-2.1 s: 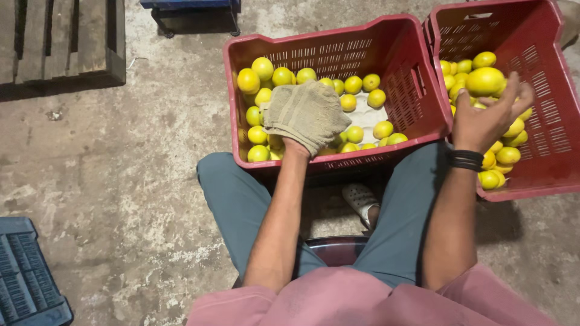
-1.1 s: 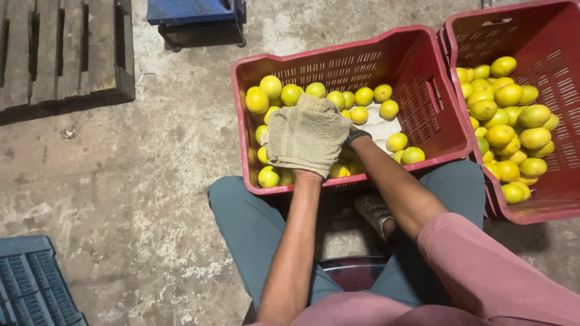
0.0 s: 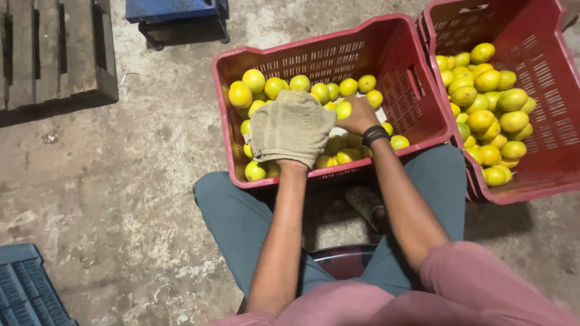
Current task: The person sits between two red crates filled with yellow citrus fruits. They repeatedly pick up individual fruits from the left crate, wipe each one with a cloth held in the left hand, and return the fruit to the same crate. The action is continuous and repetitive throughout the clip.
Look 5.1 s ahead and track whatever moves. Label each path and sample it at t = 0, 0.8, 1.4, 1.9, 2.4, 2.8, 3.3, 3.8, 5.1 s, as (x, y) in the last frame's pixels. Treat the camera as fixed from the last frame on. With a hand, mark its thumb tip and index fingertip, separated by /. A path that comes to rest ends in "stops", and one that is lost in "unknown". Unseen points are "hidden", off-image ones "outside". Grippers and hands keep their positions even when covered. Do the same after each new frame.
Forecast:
beige cloth: (290, 129) (282, 128) (280, 130) (278, 132) (287, 128) (283, 130) (286, 136) (286, 129) (288, 129)
yellow-green citrus fruit: (343, 110) (302, 138) (306, 132) (302, 128) (313, 144) (306, 139) (309, 132) (307, 144) (313, 135)
left hand: (320, 130)/(303, 111) (276, 125)/(293, 111) (278, 124)/(295, 111) (275, 124)/(297, 110) (282, 123)/(302, 111) (282, 124)/(300, 113) (284, 122)/(308, 111) (281, 126)/(301, 113) (285, 123)/(304, 112)
right hand: (335, 122)/(342, 101) (298, 148)/(301, 131) (298, 145)/(304, 120) (299, 142)/(298, 116) (311, 155)/(304, 128) (304, 152)/(298, 128) (309, 129)/(307, 115) (300, 140)/(309, 139) (302, 146)/(309, 126)

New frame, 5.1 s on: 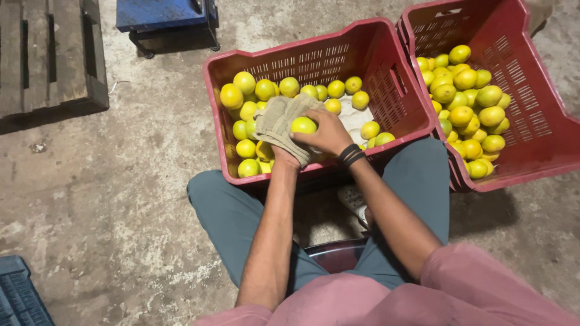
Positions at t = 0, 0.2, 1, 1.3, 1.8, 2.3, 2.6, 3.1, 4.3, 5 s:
beige cloth: (279, 124) (281, 121) (277, 122) (283, 126) (279, 127) (280, 121) (286, 121) (278, 120) (272, 126) (269, 131)
yellow-green citrus fruit: (304, 128) (302, 138) (296, 134) (312, 114) (438, 77) hidden hidden hidden hidden hidden
yellow-green citrus fruit: hidden hidden hidden hidden hidden hidden hidden (301, 126) (286, 123) (289, 121)
left hand: (276, 118)/(294, 107) (277, 119)/(298, 108) (274, 117)/(300, 110) (271, 114)/(293, 99) (263, 122)/(277, 103) (262, 125)/(277, 106) (268, 122)/(283, 104) (274, 119)/(288, 103) (272, 121)/(295, 111) (263, 123)/(280, 106)
right hand: (293, 138)/(299, 119) (292, 128)/(297, 134) (299, 128)/(297, 122) (311, 120)/(315, 101) (427, 85)/(386, 80) (325, 144)/(321, 131) (323, 144)/(319, 130) (315, 113)/(319, 87) (284, 139)/(287, 109) (292, 137)/(296, 110)

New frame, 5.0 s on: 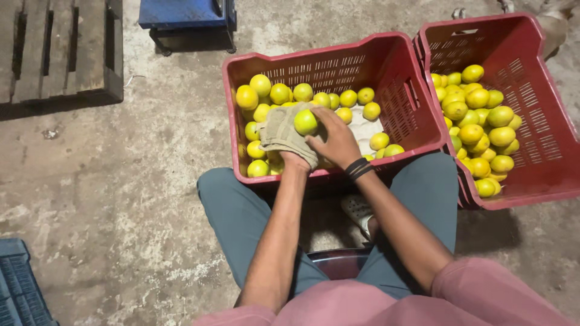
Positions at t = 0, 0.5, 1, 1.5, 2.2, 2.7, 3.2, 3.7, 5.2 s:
beige cloth: (285, 130) (288, 122) (284, 126) (289, 123) (294, 123) (300, 131) (295, 123) (310, 125) (299, 121)
yellow-green citrus fruit: (306, 121) (311, 128) (306, 122) (312, 137) (314, 130) (326, 114) (317, 126) (441, 75) (514, 180)
left hand: (279, 122)/(298, 107) (284, 115)/(302, 101) (282, 117)/(303, 105) (285, 121)/(305, 108) (291, 120)/(314, 111) (297, 112)/(319, 102) (290, 117)/(309, 104) (285, 121)/(309, 109) (278, 121)/(299, 105)
right hand: (308, 137)/(315, 110) (313, 122)/(323, 113) (308, 129)/(311, 107) (308, 153)/(309, 122) (317, 127)/(320, 109) (317, 130)/(332, 104) (322, 141)/(324, 108) (425, 90)/(427, 78) (356, 109)/(363, 88)

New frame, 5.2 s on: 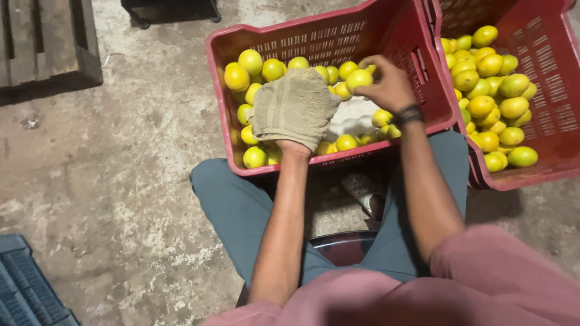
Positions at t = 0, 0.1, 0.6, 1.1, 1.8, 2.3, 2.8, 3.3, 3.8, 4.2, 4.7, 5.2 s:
beige cloth: (294, 109) (296, 110) (287, 107) (285, 110) (279, 110) (284, 116) (284, 108) (280, 111) (287, 115) (283, 109) (285, 115) (282, 109)
yellow citrus fruit: (359, 81) (360, 88) (308, 124) (310, 117) (303, 121) (306, 103) (308, 120) (305, 119) (308, 97) (304, 123) (307, 99) (302, 118)
left hand: (271, 110)/(292, 91) (272, 111)/(292, 91) (281, 107)/(304, 97) (280, 107)/(297, 92) (278, 109)/(296, 94) (277, 110)/(296, 94) (278, 107)/(296, 93) (275, 110)/(295, 94) (280, 106)/(301, 93) (275, 109)/(301, 95) (273, 107)/(296, 89) (275, 108)/(295, 93)
right hand: (356, 92)/(363, 68) (355, 104)/(362, 72) (308, 139)/(309, 111) (304, 130)/(307, 105) (307, 119)/(308, 102) (308, 122)/(307, 91) (304, 133)/(308, 106) (303, 130)/(307, 102) (303, 119)/(311, 85) (310, 129)/(303, 112) (313, 115)/(307, 90) (304, 133)/(298, 105)

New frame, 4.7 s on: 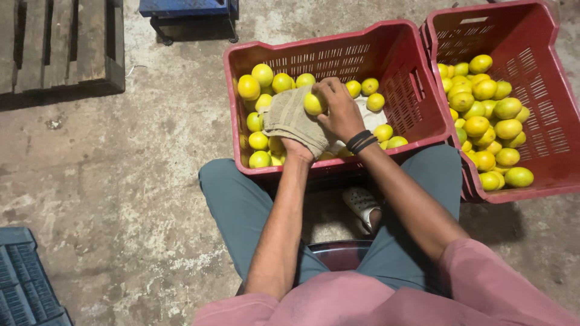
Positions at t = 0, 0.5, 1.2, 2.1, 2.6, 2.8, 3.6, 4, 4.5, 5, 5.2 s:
yellow citrus fruit: (314, 103) (309, 121) (319, 117) hidden hidden hidden hidden hidden hidden hidden hidden
yellow citrus fruit: (350, 105) (350, 105) hidden (342, 105) (351, 85) (338, 82) (315, 122) (310, 126) (313, 107) (315, 129) (312, 117)
left hand: (283, 110)/(305, 95) (284, 111)/(304, 99) (285, 114)/(305, 99) (279, 117)/(297, 99) (277, 115)/(298, 97) (280, 113)/(301, 96) (290, 111)/(310, 97) (286, 116)/(306, 104) (303, 110)/(317, 104) (294, 112)/(312, 103) (290, 110)/(312, 99)
right hand: (319, 118)/(316, 93) (310, 133)/(306, 107) (321, 130)/(315, 106) (346, 108)/(346, 100) (345, 92)/(345, 81) (340, 87)/(339, 72) (316, 108)/(325, 110) (308, 135)/(305, 114) (317, 106)/(319, 95) (308, 122)/(312, 122) (315, 112)/(320, 98)

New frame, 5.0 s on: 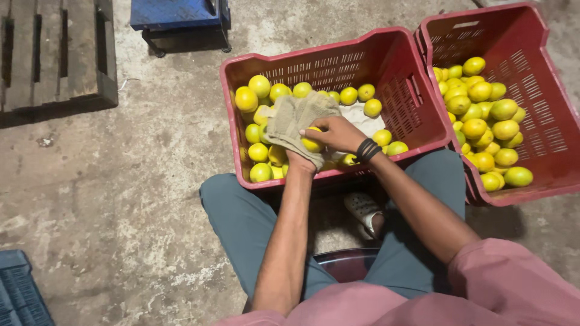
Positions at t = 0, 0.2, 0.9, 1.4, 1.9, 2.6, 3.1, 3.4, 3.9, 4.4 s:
beige cloth: (293, 124) (290, 130) (304, 133) (304, 128) (300, 124) (299, 123) (306, 123) (301, 127) (296, 125) (296, 123)
yellow citrus fruit: (314, 139) (310, 127) (341, 143) hidden hidden hidden hidden hidden hidden hidden
yellow citrus fruit: hidden hidden hidden hidden hidden hidden (360, 99) (336, 114) (315, 130) (319, 124)
left hand: (291, 123)/(309, 113) (288, 121)/(309, 109) (290, 122)/(313, 109) (284, 128)/(303, 111) (284, 127)/(300, 112) (282, 127)/(300, 111) (279, 125)/(301, 107) (286, 123)/(307, 108) (290, 123)/(310, 111) (290, 117)/(311, 105)
right hand: (307, 133)/(310, 132) (313, 123)/(318, 109) (348, 150)/(339, 133) (367, 113)/(363, 100) (331, 139)/(331, 128) (330, 144)/(327, 135) (358, 106)/(369, 92) (339, 133)/(344, 102) (317, 142)/(321, 121) (315, 135)/(319, 114)

